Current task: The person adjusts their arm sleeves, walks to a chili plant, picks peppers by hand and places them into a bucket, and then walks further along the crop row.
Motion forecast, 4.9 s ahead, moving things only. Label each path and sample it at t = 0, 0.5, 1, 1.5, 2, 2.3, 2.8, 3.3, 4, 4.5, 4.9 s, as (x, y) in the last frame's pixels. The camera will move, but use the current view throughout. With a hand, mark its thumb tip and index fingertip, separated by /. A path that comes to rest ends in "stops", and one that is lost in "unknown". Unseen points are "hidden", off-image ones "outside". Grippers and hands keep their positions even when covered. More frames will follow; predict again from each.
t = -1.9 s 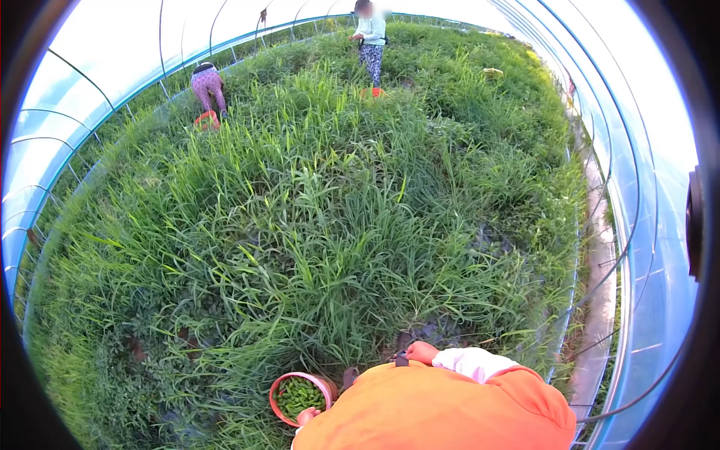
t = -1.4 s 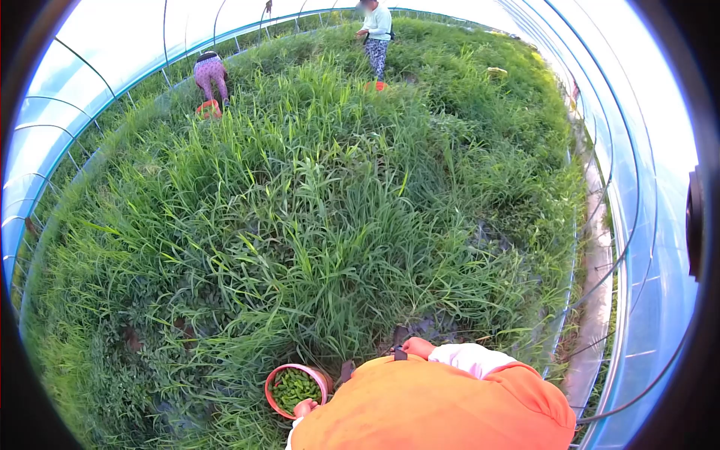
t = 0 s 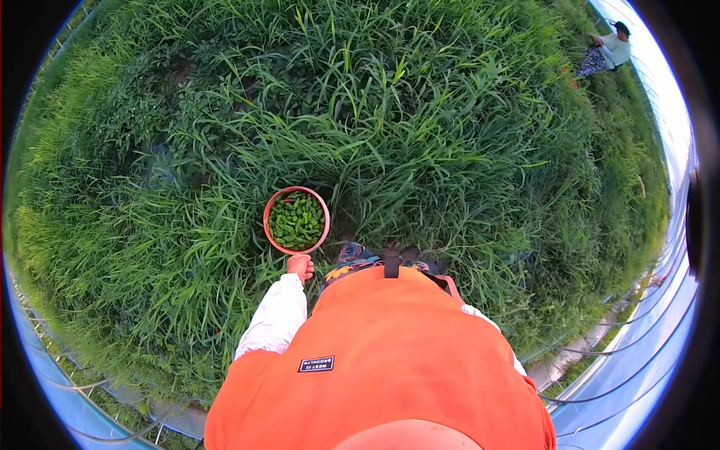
left hand: (308, 256)/(309, 256) (312, 269)/(313, 268) (336, 274)/(337, 274) (347, 265)/(344, 266) (375, 257)/(376, 256) (352, 280)/(353, 279) (365, 264)/(366, 263) (337, 241)/(337, 242) (301, 244)/(302, 244) (313, 231)/(314, 231) (335, 220)/(336, 220)
right hand: (438, 276)/(430, 279) (441, 268)/(441, 267) (472, 257)/(469, 258) (498, 279)/(495, 278) (508, 295)/(506, 296) (511, 235)/(507, 232) (513, 278)/(511, 279) (479, 236)/(476, 236) (462, 216)/(460, 216) (462, 195)/(459, 195) (472, 175)/(470, 176)

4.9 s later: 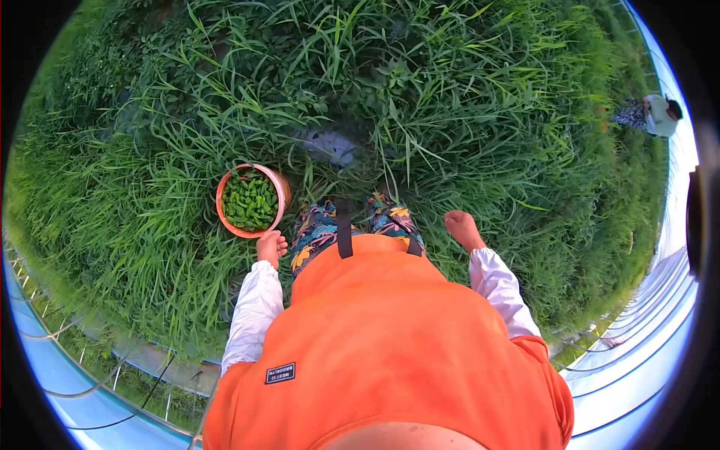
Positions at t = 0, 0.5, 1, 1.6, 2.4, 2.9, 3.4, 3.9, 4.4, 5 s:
left hand: (276, 233)/(278, 232) (324, 231)/(325, 228) (334, 220)/(328, 212) (335, 218)/(327, 211) (337, 215)/(330, 210) (334, 215)/(327, 210) (327, 219)/(321, 215) (323, 220)/(317, 216) (311, 152)/(304, 147) (288, 145)/(287, 143)
right hand: (447, 221)/(445, 220) (447, 172)/(444, 171) (400, 53)/(399, 52) (392, 136)/(385, 124) (373, 145)/(372, 141) (383, 125)/(377, 114) (283, 94)/(288, 85) (295, 157)/(292, 148) (296, 162)/(293, 152) (301, 152)/(294, 144)

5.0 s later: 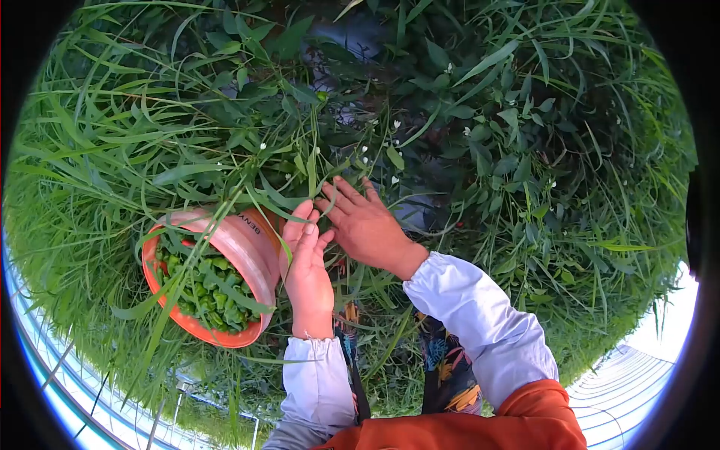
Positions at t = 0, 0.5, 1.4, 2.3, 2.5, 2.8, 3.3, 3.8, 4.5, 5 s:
handful of green peppers: hidden hidden hidden hidden hidden (442, 107) (465, 125) (470, 105) (476, 79) (454, 81)
left hand: (307, 227)/(305, 204) (327, 214)/(326, 207) (354, 226)/(336, 202) (417, 230)/(420, 217) (411, 228)/(412, 215) (412, 223)/(411, 209) (420, 208)/(418, 197) (407, 209)/(405, 199) (411, 205)/(412, 192) (411, 197)/(412, 185)
right hand: (337, 229)/(323, 199) (371, 157)/(355, 137) (461, 159)/(468, 141) (437, 93)/(443, 86) (429, 88)/(438, 75) (450, 93)/(446, 92) (457, 110)/(444, 109) (434, 71)/(439, 65) (474, 65)/(465, 67) (445, 62)/(439, 64)

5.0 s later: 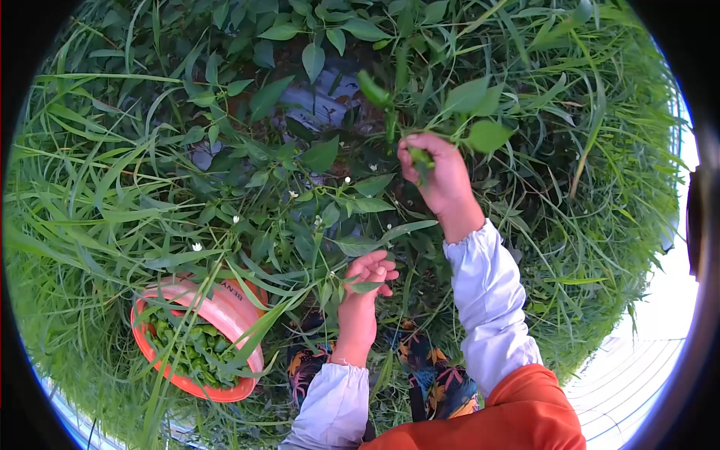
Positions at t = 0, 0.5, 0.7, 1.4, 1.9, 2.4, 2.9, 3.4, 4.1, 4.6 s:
handful of green peppers: (421, 159) (416, 246) (375, 302) (361, 309) (357, 305) (350, 302) (356, 303) hidden hidden (321, 225)
handful of green peppers: hidden hidden hidden hidden hidden (379, 97) (373, 157) hidden hidden hidden
left hand: (383, 269)/(383, 255) (369, 268)/(382, 258) (361, 268)/(383, 264) (364, 285)/(382, 279) (358, 276)/(373, 268) (352, 274)/(366, 267) (354, 274)/(368, 264) (329, 226)/(328, 204) (302, 190)/(310, 194) (298, 198)/(310, 192)
right hand: (412, 140)/(406, 142) (387, 246)/(390, 236) (391, 301)/(387, 279) (353, 108)/(361, 103) (366, 100)/(374, 97) (391, 102)/(379, 97) (377, 130)/(367, 129) (323, 174)/(318, 175) (343, 140)/(335, 138) (388, 157)/(381, 152)

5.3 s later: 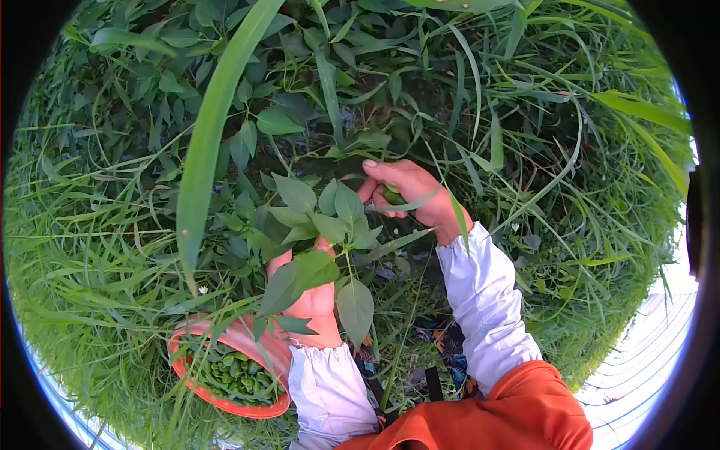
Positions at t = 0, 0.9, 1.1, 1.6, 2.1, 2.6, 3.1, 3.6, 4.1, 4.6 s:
handful of green peppers: hidden (317, 260) (320, 263) (357, 300) (386, 327) (433, 449) outside outside outside (204, 394)
handful of green peppers: (393, 197) (371, 126) (422, 156) (441, 263) (472, 352) (481, 425) hidden hidden hidden hidden
leafy pepper sprig: hidden hidden (434, 104) (465, 247) (433, 327) (425, 422) (424, 435) (389, 438) (391, 373) (419, 370)
left hand: (286, 235)/(298, 234) (295, 237)/(306, 220) (292, 238)/(304, 222) (330, 258)/(326, 250) (381, 325)/(381, 313) (425, 445)/(437, 431) outside/(439, 439) outside outside (219, 402)/(191, 385)
right hand: (372, 161)/(364, 184) (376, 97)/(361, 112) (435, 138)/(405, 145) (445, 246)/(430, 244) (472, 338)/(457, 337) (464, 435)/(451, 428) outside/(438, 449) outside/(407, 449) (395, 394)/(395, 399) (434, 397)/(434, 397)

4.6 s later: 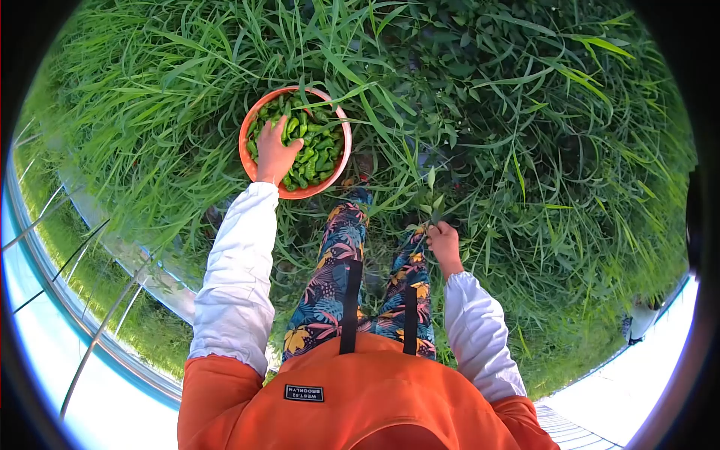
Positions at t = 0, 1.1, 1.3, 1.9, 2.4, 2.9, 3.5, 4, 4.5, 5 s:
chili plant with red peppers: hidden hidden hidden (483, 5) (483, 5) (483, 5) (483, 5) (483, 5) (471, 29) (466, 33)
left hand: (298, 142)/(283, 120) (530, 280)/(530, 270) (534, 259)/(533, 252) (471, 141)/(472, 137) (480, 134)/(480, 132) (489, 134)/(489, 129) (497, 97)/(497, 90) (489, 68)/(488, 61) (458, 42)/(452, 47) (445, 53)/(442, 56)
right hand: (430, 227)/(428, 230) (495, 308)/(493, 304) (501, 296)/(500, 290) (501, 79)/(499, 59) (559, 91)/(579, 95) (547, 209)/(549, 210) (581, 136)/(577, 122) (521, 9)/(532, 15) (454, 65)/(457, 62) (455, 81)/(454, 67)

